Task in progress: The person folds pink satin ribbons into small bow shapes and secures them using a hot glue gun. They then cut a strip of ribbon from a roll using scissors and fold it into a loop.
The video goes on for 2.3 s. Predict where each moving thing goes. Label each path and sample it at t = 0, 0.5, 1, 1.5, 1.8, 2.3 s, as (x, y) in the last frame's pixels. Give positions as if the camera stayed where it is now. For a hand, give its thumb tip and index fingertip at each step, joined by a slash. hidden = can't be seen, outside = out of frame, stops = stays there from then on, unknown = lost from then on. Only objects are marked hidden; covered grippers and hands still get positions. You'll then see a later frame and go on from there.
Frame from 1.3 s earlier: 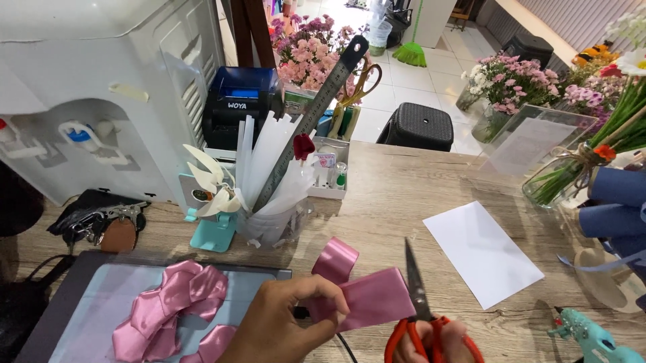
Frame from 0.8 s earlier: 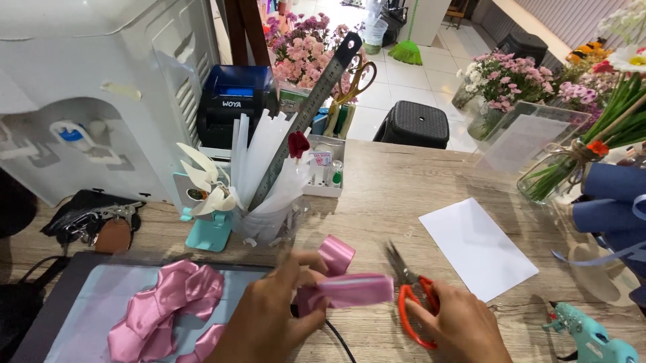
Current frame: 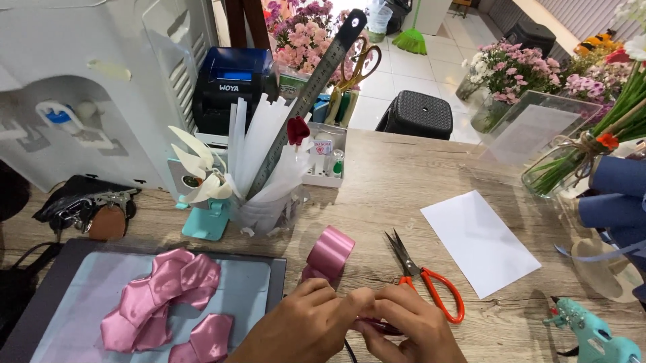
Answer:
orange-handled scissors: (415, 273) (415, 273) (415, 273) (415, 273) (413, 280) (435, 277)
pink satin ribbon strip: (373, 325) (367, 319) (380, 296) (371, 282) (336, 254) (322, 243)
left hand: (372, 342)/(373, 284) (344, 306)/(357, 295) (378, 335)/(359, 264) (352, 295)/(354, 293) (319, 269)/(322, 246) (301, 254)/(306, 222)
right hand: (355, 324)/(363, 318) (372, 308)/(368, 307) (408, 277)/(405, 277) (408, 279)/(401, 275) (403, 290)/(416, 287) (429, 288)/(437, 290)

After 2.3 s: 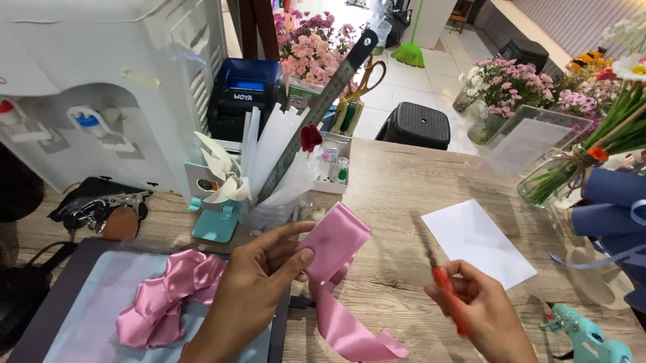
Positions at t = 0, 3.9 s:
orange-handled scissors: (440, 276) (415, 313)
pink satin ribbon strip: (332, 245) (378, 295)
left hand: (313, 254)/(317, 225) (352, 306)/(360, 272)
right hand: (431, 291)/(439, 294) (456, 322)/outside

